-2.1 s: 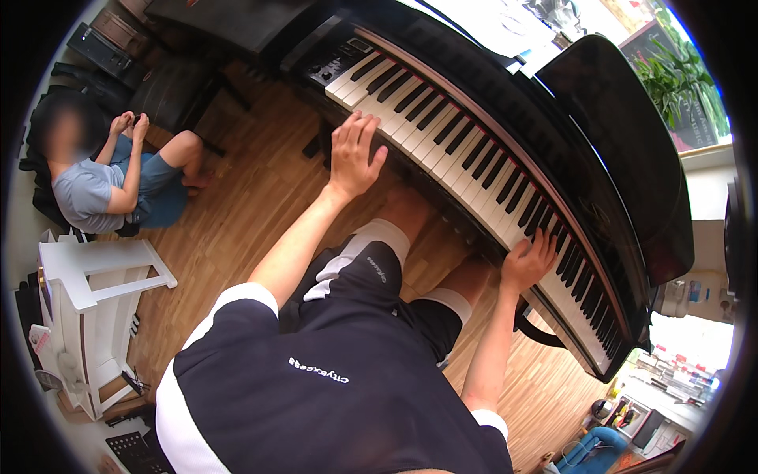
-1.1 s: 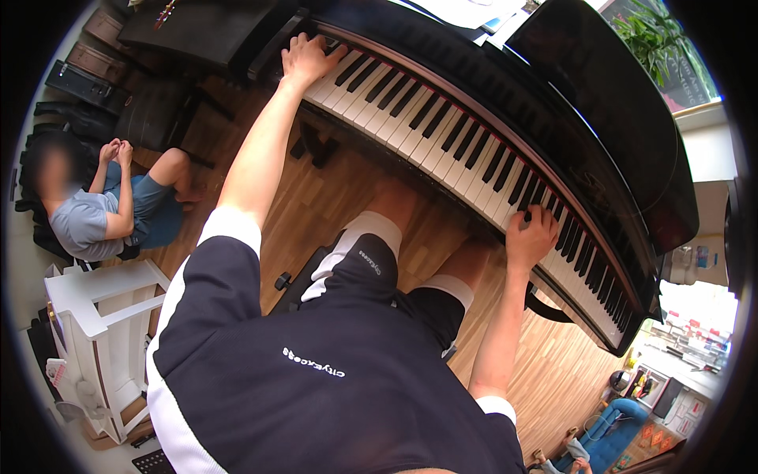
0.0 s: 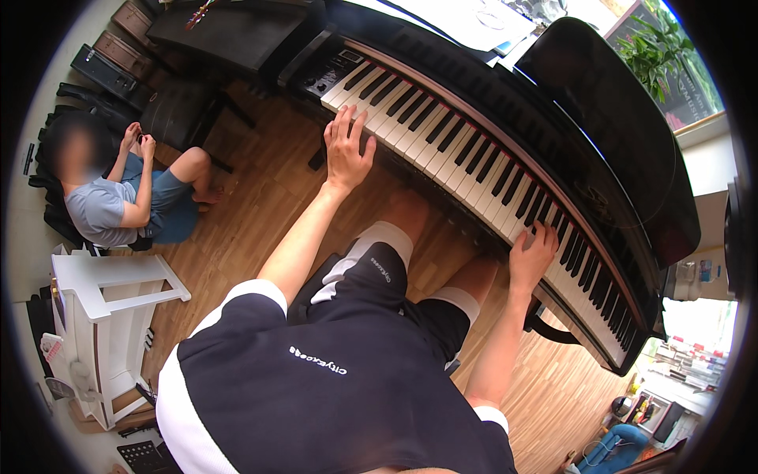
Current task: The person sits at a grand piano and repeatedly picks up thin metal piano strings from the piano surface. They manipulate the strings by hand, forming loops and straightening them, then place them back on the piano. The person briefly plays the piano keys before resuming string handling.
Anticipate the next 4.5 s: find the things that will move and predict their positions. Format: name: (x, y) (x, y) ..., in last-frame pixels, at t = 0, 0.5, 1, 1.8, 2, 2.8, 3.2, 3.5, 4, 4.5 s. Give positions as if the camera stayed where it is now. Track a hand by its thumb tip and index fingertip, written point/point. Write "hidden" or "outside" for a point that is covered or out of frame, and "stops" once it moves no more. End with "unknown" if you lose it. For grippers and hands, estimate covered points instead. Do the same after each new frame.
black piano key cover with bronze trim: (512, 142) (512, 142) (512, 142) (512, 142) (512, 142) (512, 142) (512, 142) (512, 142) (512, 142) (540, 172)
left hand: (372, 138)/(364, 112) (368, 135)/(361, 108) (373, 138)/(374, 115) (460, 224)/(475, 205) (460, 222)/(474, 204) (400, 110)/(396, 103) (340, 89)/(332, 73) (353, 81)/(341, 63) (354, 75)/(339, 60) (450, 96)/(440, 85)
right hand: (528, 232)/(537, 221) (521, 252)/(529, 240) (519, 256)/(530, 244) (532, 276)/(551, 264) (534, 278)/(554, 267) (524, 288)/(528, 283) (470, 296)/(469, 292) (468, 295)/(467, 291) (472, 293)/(469, 290) (590, 243)/(592, 238)

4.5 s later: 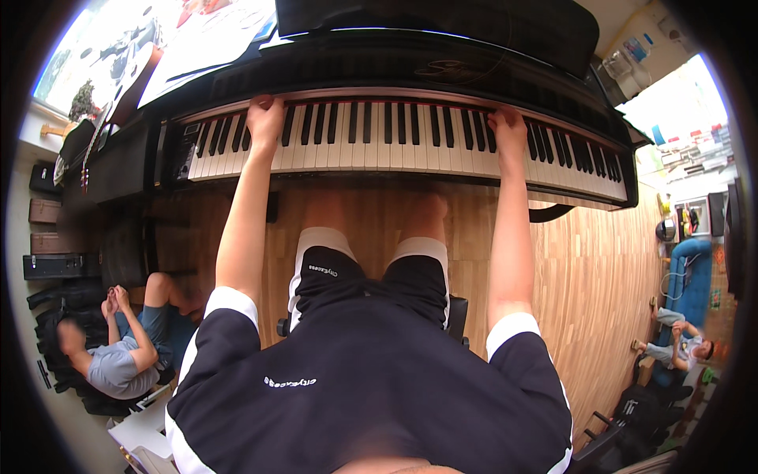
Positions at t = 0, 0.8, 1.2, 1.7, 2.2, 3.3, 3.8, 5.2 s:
black piano key cover with bronze trim: (388, 91) (396, 110) (390, 140) (363, 139) stops
thin pale brass string: hidden hidden hidden hidden hidden (257, 16) (337, 98) (375, 133)
left hand: (279, 97)/(269, 94) (259, 108)/(272, 112) (254, 158)/(261, 168) (266, 158)/(267, 177) (245, 28)/(249, 19) (252, 17)/(255, 17) (317, 89)/(321, 91) (363, 133)/(361, 127)
right hand: (499, 111)/(500, 106) (516, 124)/(510, 120) (521, 170)/(519, 166) (512, 185)/(508, 183) (361, 250)/(354, 248) (254, 358)/outside (379, 139)/(377, 112) (389, 125)/(384, 122)

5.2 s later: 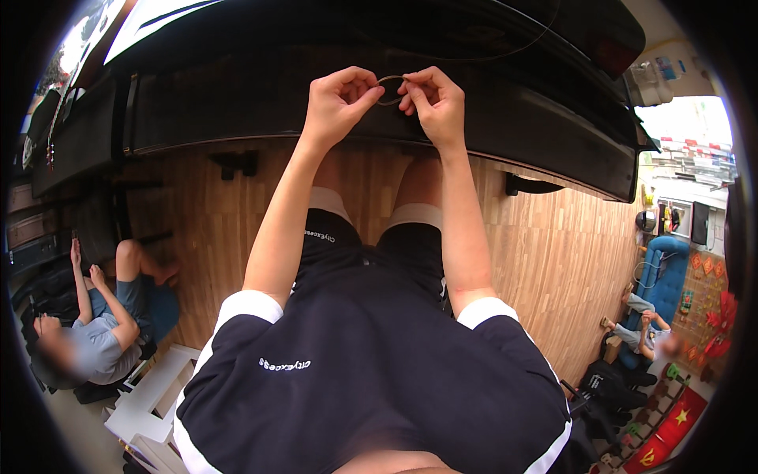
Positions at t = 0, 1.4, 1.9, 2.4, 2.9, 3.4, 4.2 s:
thin pale brass string: (392, 90) (386, 95) (404, 81) (411, 75) (418, 73) (411, 72) (397, 87)
left hand: (378, 89)/(376, 82) (375, 88)/(382, 79) (378, 87)/(386, 79) (388, 93)/(388, 84) (369, 90)/(368, 80) (374, 58)/(373, 57) (400, 75)/(401, 78)
right hand: (409, 83)/(404, 80) (403, 84)/(402, 88) (419, 74)/(416, 78) (423, 70)/(421, 66) (433, 67)/(431, 74) (426, 69)/(427, 77) (398, 77)/(399, 81)

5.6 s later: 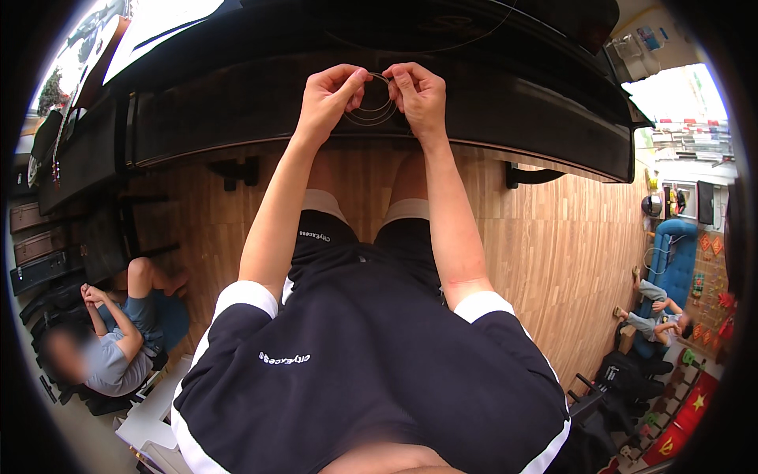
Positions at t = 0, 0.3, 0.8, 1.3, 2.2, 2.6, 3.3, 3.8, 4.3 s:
thin pale brass string: (371, 100) (401, 149) (386, 86) (381, 115) outside outside outside (245, 4) outside
left hand: (364, 73)/(372, 79) (369, 85)/(375, 78) (370, 86)/(380, 86) (264, 148)/(263, 164) (242, 85)/(250, 82) (290, 62)/(292, 55) (271, 67)/(274, 64) (260, 41)/(268, 39) (279, 38)/(285, 32)
right hand: (394, 67)/(385, 74) (408, 61)/(396, 74) (412, 58)/(399, 73) (533, 92)/(529, 112) outside unknown

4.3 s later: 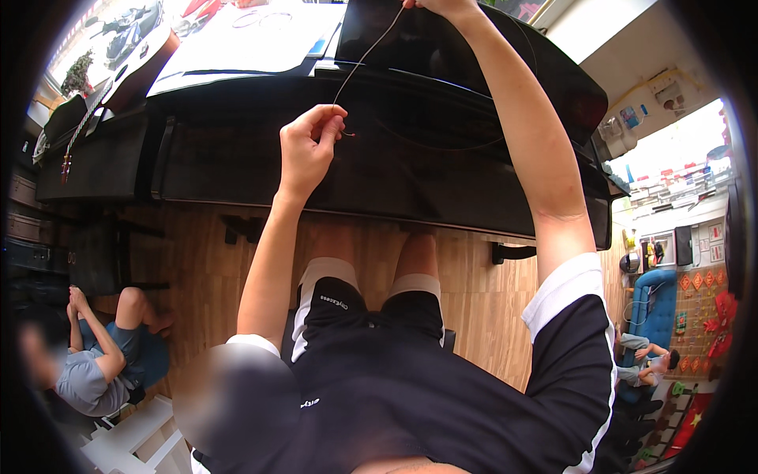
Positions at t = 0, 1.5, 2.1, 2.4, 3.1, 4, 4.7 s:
thin pale brass string: (386, 31) (429, 45) stops
thin copper-colored string: hidden hidden hidden hidden hidden (345, 157) (423, 159)
left hand: (339, 117)/(344, 113) (349, 125)/(346, 121) (336, 125)/(337, 119) (330, 118)/(332, 113) (224, 40)/(228, 29) (347, 129)/(345, 127) (409, 158)/(411, 145)
right hand: outside (418, 56)/(421, 49) (406, 124)/(408, 123) (370, 168)/(372, 172) (369, 170)/(372, 177) (379, 165)/(378, 165) (438, 157)/(432, 160)

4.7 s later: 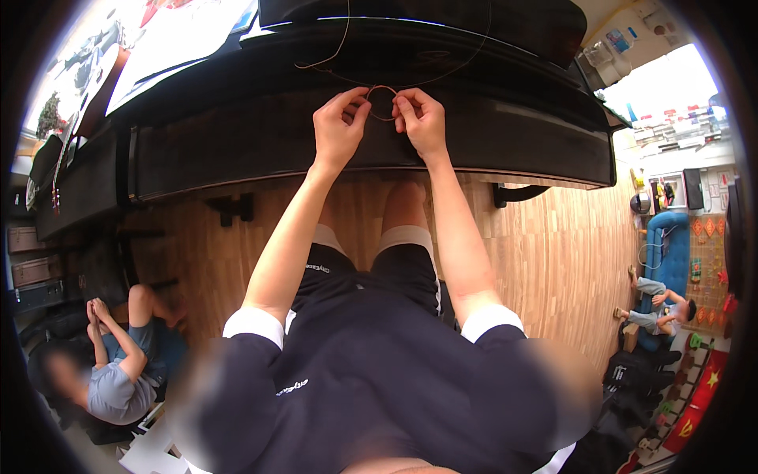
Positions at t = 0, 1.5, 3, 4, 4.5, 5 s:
thin copper-colored string: (381, 103) (374, 130) (385, 120) (392, 104) (377, 117) (389, 99)
left hand: (366, 104)/(366, 90) (364, 114)/(368, 108) (361, 114)/(373, 110) (353, 109)/(353, 102) (365, 115)/(367, 107) (327, 101)/(324, 94)
right hand: (398, 98)/(393, 102) (380, 116)/(383, 113) (397, 103)/(393, 104) (410, 95)/(403, 98) (392, 105)/(391, 110) (407, 95)/(402, 98)

